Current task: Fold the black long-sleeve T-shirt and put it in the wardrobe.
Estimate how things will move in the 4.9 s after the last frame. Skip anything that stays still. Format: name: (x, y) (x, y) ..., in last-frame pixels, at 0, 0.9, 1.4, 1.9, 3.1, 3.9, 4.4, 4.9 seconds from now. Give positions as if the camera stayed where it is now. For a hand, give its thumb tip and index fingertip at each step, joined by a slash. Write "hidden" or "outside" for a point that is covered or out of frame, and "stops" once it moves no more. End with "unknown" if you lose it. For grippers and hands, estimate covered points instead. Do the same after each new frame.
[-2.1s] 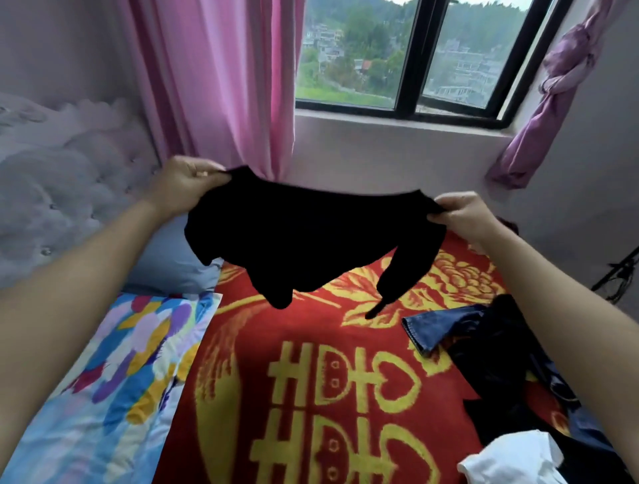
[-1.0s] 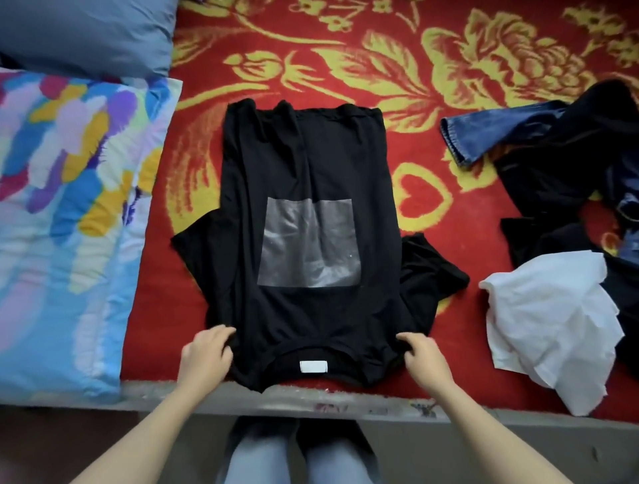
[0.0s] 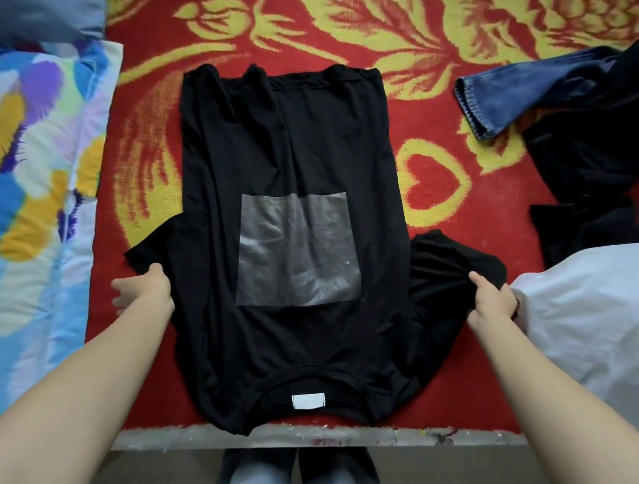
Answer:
black T-shirt: (298, 250) (295, 252) (297, 247) (293, 265) (297, 269) (294, 265) (288, 269) (265, 262)
left hand: (154, 266)/(123, 284) (38, 330)/(43, 336) (213, 386)/(170, 402) (189, 448)/(152, 427) (302, 337)/(277, 302) (272, 369)/(267, 332) (119, 349)/(71, 358) (76, 335)/(71, 340)
right hand: (467, 274)/(482, 273) (506, 316)/(541, 324) (368, 456)/(369, 397) (408, 474)/(391, 453) (417, 316)/(427, 307) (391, 395)/(381, 362) (267, 378)/(266, 342) (153, 296)/(148, 262)

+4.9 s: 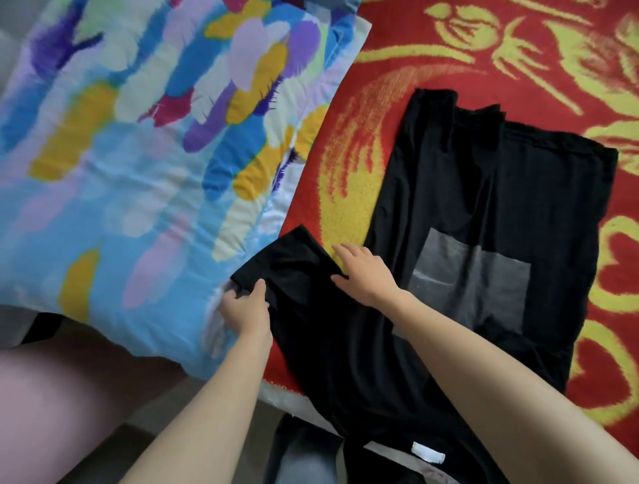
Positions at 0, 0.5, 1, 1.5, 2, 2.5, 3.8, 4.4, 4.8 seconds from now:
black T-shirt: (464, 289) (463, 285) (481, 291) (476, 291) (474, 293) (466, 299) (515, 262) (484, 241) (492, 246)
left hand: (258, 282)/(249, 283) (254, 280)/(247, 305) (431, 434)/(443, 396) (347, 375)/(335, 331) (327, 381)/(326, 379) (311, 412)/(307, 399) (406, 238)/(368, 226) (359, 294)/(325, 272) (362, 307)/(350, 307)
right hand: (332, 273)/(333, 239) (330, 258)/(320, 253) (501, 304)/(491, 290) (492, 429)/(506, 403) (529, 457)/(529, 463) (540, 472)/(542, 466) outside (551, 367)/(587, 363) (564, 381)/(577, 389)

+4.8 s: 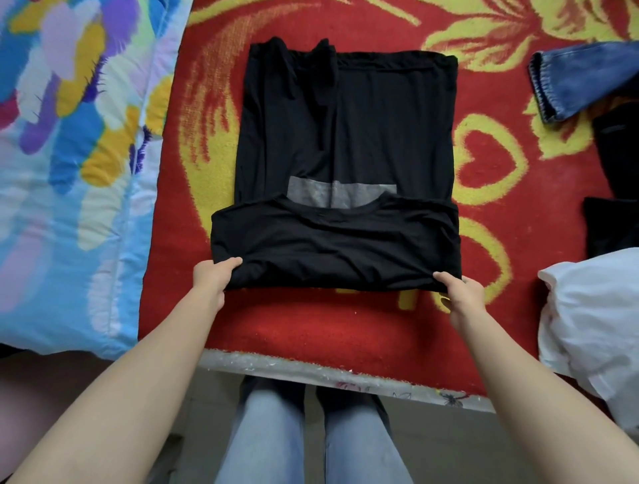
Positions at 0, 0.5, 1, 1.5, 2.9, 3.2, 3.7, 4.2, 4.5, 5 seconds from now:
black T-shirt: (341, 172) (332, 230) (338, 182) (337, 176) (330, 157) (329, 156) (329, 157) (325, 161) (319, 147) (276, 153)
left hand: (242, 258)/(234, 261) (218, 318)/(207, 315) (215, 158)/(206, 166) (268, 235)/(276, 181) (291, 191)/(282, 152) (293, 207)/(293, 151) (306, 204)/(310, 157) (334, 206)/(325, 164) (302, 187)/(285, 146) (273, 218)/(270, 164)
right hand: (434, 276)/(440, 279) (435, 330)/(445, 331) (454, 184)/(478, 182) (419, 240)/(404, 197) (392, 199)/(399, 167) (383, 187)/(393, 156) (367, 195)/(347, 166) (428, 182)/(462, 193) (395, 131)/(409, 116) (317, 230)/(313, 187)

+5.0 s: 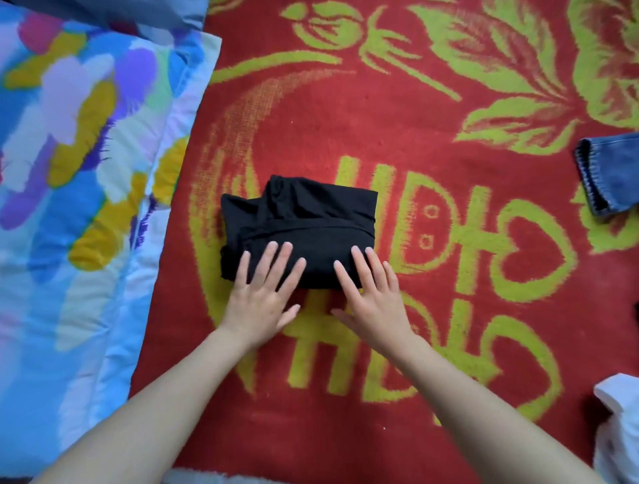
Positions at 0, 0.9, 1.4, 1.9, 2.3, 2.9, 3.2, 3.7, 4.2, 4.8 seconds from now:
black T-shirt: (302, 234) (275, 319) outside hidden hidden hidden hidden hidden hidden hidden
left hand: (292, 307)/(295, 252) (241, 347)/(280, 308) outside unknown
right hand: (344, 327)/(342, 277) (369, 351)/(313, 329) outside unknown

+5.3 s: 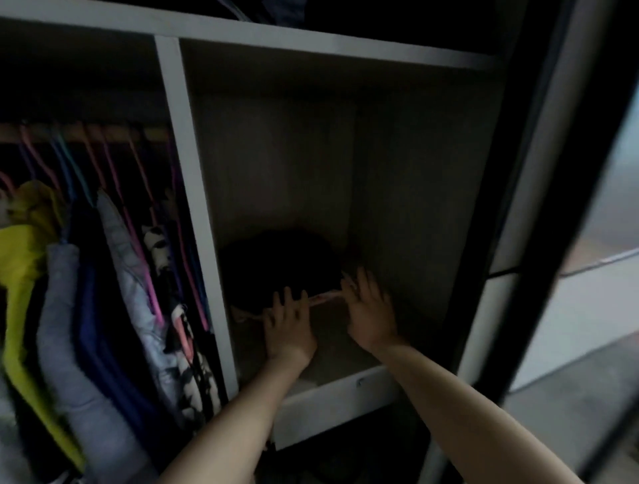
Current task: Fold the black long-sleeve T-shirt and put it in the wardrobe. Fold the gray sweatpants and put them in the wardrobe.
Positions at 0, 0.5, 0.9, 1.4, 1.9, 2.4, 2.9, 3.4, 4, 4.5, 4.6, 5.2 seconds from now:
left hand: (307, 324)/(301, 287) (474, 398)/(481, 353) outside unknown
right hand: (350, 313)/(342, 272) outside/(597, 442) unknown

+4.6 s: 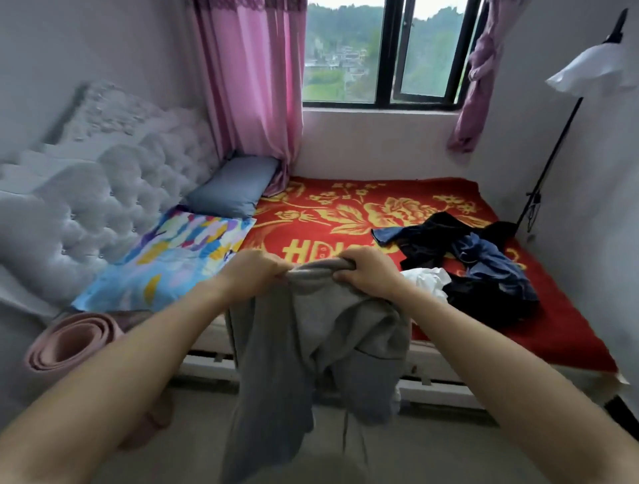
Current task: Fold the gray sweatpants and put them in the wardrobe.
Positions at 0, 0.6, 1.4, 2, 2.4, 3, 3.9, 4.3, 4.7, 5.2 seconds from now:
gray sweatpants: (312, 344) (295, 259) (293, 286) (293, 286) (290, 285) (291, 274) (296, 279) (298, 285) (296, 292) (293, 290)
left hand: (281, 271)/(299, 266) (266, 251)/(274, 230) (285, 246)/(278, 244) (275, 250)/(268, 249) (272, 256)/(265, 255) (290, 253)/(289, 233) (286, 265)/(285, 264) (311, 256)/(304, 249) (303, 269)/(307, 258) (272, 258)/(279, 252)
right hand: (334, 274)/(339, 275) (306, 223)/(317, 213) (331, 246)/(337, 247) (328, 255)/(338, 260) (320, 264)/(326, 266) (309, 265)/(306, 259) (326, 271)/(327, 269) (321, 289)/(317, 291) (328, 283)/(327, 284) (328, 282)/(336, 281)

